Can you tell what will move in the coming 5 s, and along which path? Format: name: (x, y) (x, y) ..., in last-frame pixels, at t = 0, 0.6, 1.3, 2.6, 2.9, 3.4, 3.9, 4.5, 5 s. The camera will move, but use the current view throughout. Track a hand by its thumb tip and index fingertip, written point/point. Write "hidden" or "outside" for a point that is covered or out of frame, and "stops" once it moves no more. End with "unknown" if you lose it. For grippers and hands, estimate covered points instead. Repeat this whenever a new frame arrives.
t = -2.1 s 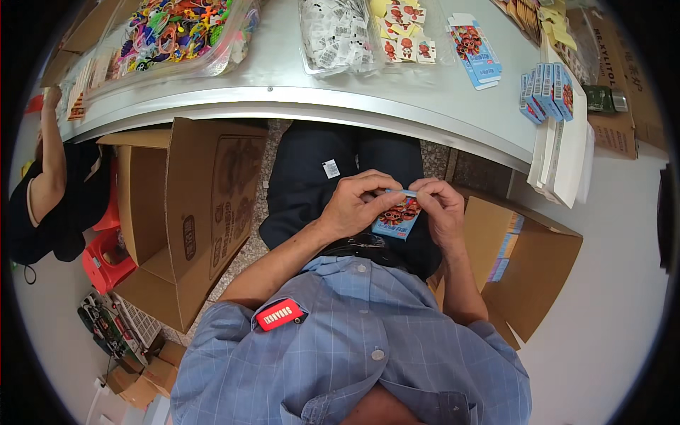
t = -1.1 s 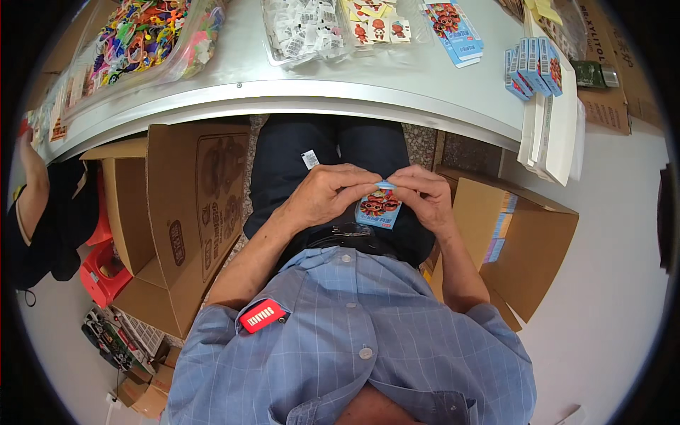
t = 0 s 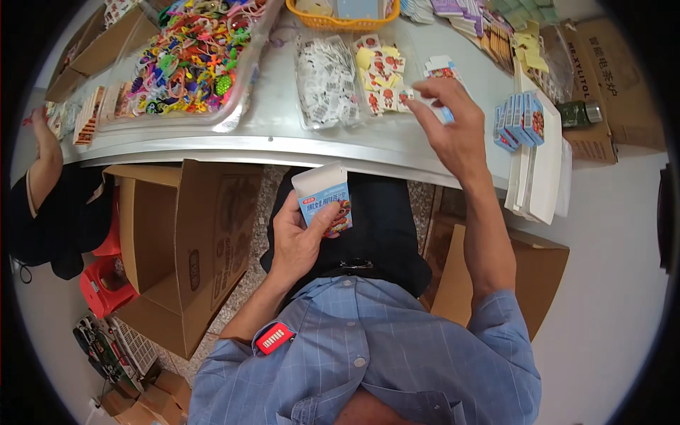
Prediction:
small blue cartoon box: (324, 201) (314, 183) (313, 182) (254, 200) (257, 205) (297, 210) (310, 215) (281, 210) (284, 212)
small white sachet: hidden hidden hidden (326, 205) (354, 191) (358, 194) hidden hidden hidden
left hand: (331, 205)/(329, 187) (320, 188)/(318, 176) (320, 187)/(317, 177) (260, 204)/(256, 200) (263, 208)/(260, 203) (300, 218)/(296, 206) (317, 228)/(311, 210) (287, 216)/(282, 207) (290, 218)/(285, 210)
right hand: (410, 110)/(416, 94) (392, 73)/(388, 60) (404, 64)/(403, 56) (329, 205)/(335, 200) (354, 189)/(356, 189) (362, 200)/(362, 195) (340, 220)/(336, 204) (363, 191)/(358, 183) (363, 231)/(361, 225)

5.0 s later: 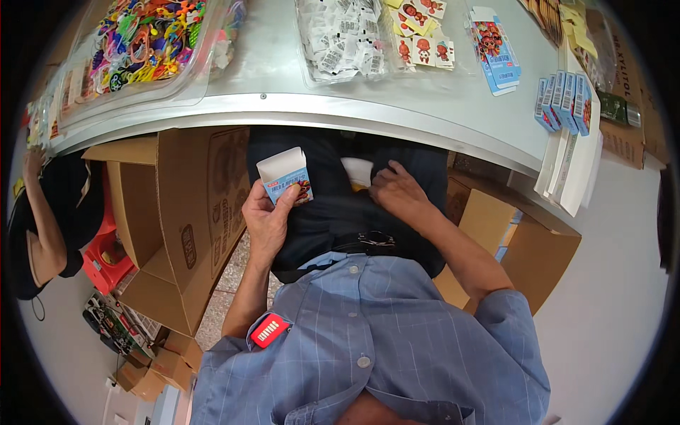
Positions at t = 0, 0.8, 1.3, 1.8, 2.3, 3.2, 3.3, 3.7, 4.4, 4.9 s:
small blue cartoon box: (286, 180) (318, 171) (301, 157) (312, 150) (333, 169) (307, 144) (308, 144) (316, 143) (330, 142) (327, 152)
light blue card: outside outside outside outside outside outside outside outside (346, 53) (316, 127)
small yellow-backed sticker: (359, 187) (430, 139) (439, 14) hidden hidden hidden hidden hidden hidden hidden
left hand: (293, 187)/(288, 177) (323, 192)/(315, 165) (312, 177)/(303, 151) (320, 170)/(308, 139) (331, 184)/(318, 151) (317, 168)/(303, 138) unknown
right hand: (376, 194)/(374, 187) (403, 133)/(399, 120) (438, 21)/(436, 9) (410, 6)/outside (401, 7)/outside outside outside outside (381, 49)/outside (361, 116)/(347, 92)

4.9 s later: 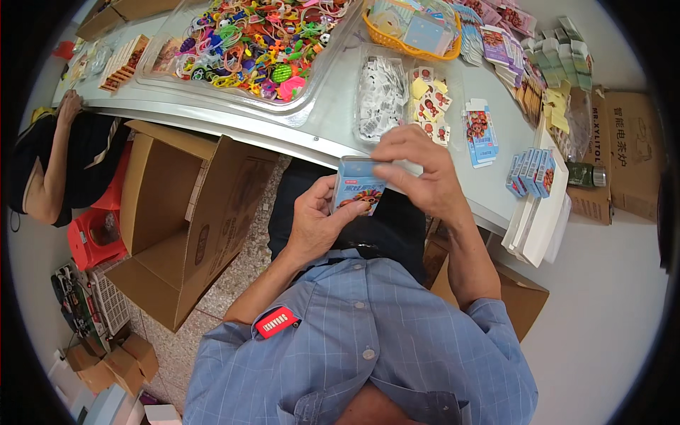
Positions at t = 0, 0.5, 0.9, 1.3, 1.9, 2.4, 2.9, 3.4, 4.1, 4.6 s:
small blue cartoon box: (358, 188) (345, 186) (339, 189) (338, 183) (334, 182) (354, 172) (369, 200) (377, 189) (396, 200) (399, 227)
light blue card: (359, 169) (350, 169) (342, 172) (341, 168) (338, 166) (358, 154) (370, 166) (380, 177) (402, 187) (403, 216)
pink plastic toy: (291, 88) (291, 88) (291, 88) (291, 88) (268, 35) (368, 120) hidden hidden hidden hidden
green plastic toy: (282, 73) (282, 73) (283, 47) (285, 19) (356, 57) (425, 110) hidden hidden hidden hidden
left hand: (362, 206)/(357, 180) (348, 205)/(342, 180) (341, 205)/(336, 182) (339, 200)/(334, 179) (337, 199)/(332, 176) (356, 191)/(351, 168) (377, 211)/(374, 189) (377, 204)/(375, 184) (394, 217)/(393, 197) (398, 240)/(403, 227)
right hand: (388, 168)/(384, 152) (291, 59)/(279, 54) (289, 66)/(286, 65) (261, 0)/(261, 16) (276, 31)/(286, 31) (382, 116)/(381, 109) (397, 227)/(384, 208) (425, 167)/(432, 150) (453, 166)/(443, 154) (422, 222)/(413, 223)

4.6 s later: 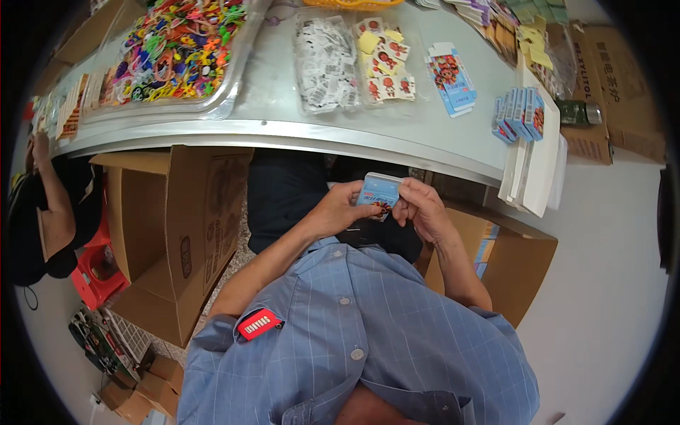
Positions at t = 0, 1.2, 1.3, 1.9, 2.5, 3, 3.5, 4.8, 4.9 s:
small blue cartoon box: (378, 197) (379, 210) (379, 211) (376, 215) (375, 216) (375, 216) (373, 216) (535, 106) (534, 106)
left hand: (380, 210)/(384, 196) (372, 187)/(382, 193) (372, 188)/(381, 193) (368, 201)/(379, 200) (370, 201)/(374, 194) (369, 202)/(373, 198) (368, 208)/(371, 201) (421, 207)/(417, 191) (485, 178)/(468, 160)
right hand: (402, 186)/(393, 190) (392, 199)/(389, 196) (392, 198)/(389, 195) (395, 208)/(390, 199) (396, 205)/(389, 198) (393, 205)/(388, 200) (386, 215)/(388, 199) (538, 109)/(545, 115) (539, 108)/(544, 114)

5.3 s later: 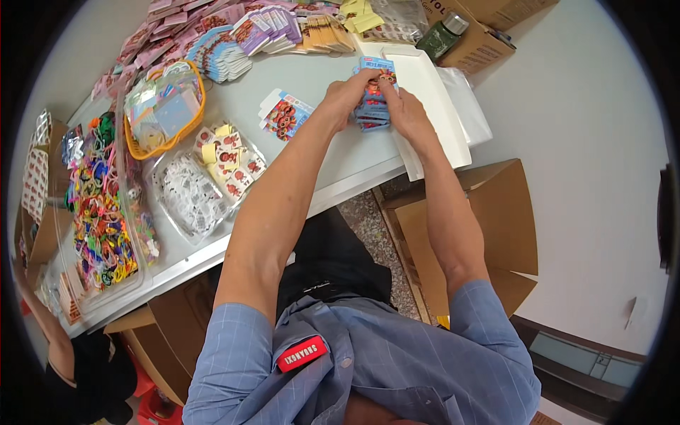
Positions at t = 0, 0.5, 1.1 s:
small blue cartoon box: (378, 73) (364, 84) (380, 158)
stack of blue cartoon boxes: (372, 106) (357, 106) (371, 130)
left hand: (379, 71)/(366, 88) (369, 81)/(361, 92) (375, 172)/(340, 103)
right hand: (381, 81)/(387, 98) (367, 95)/(370, 101) (369, 180)/(377, 119)

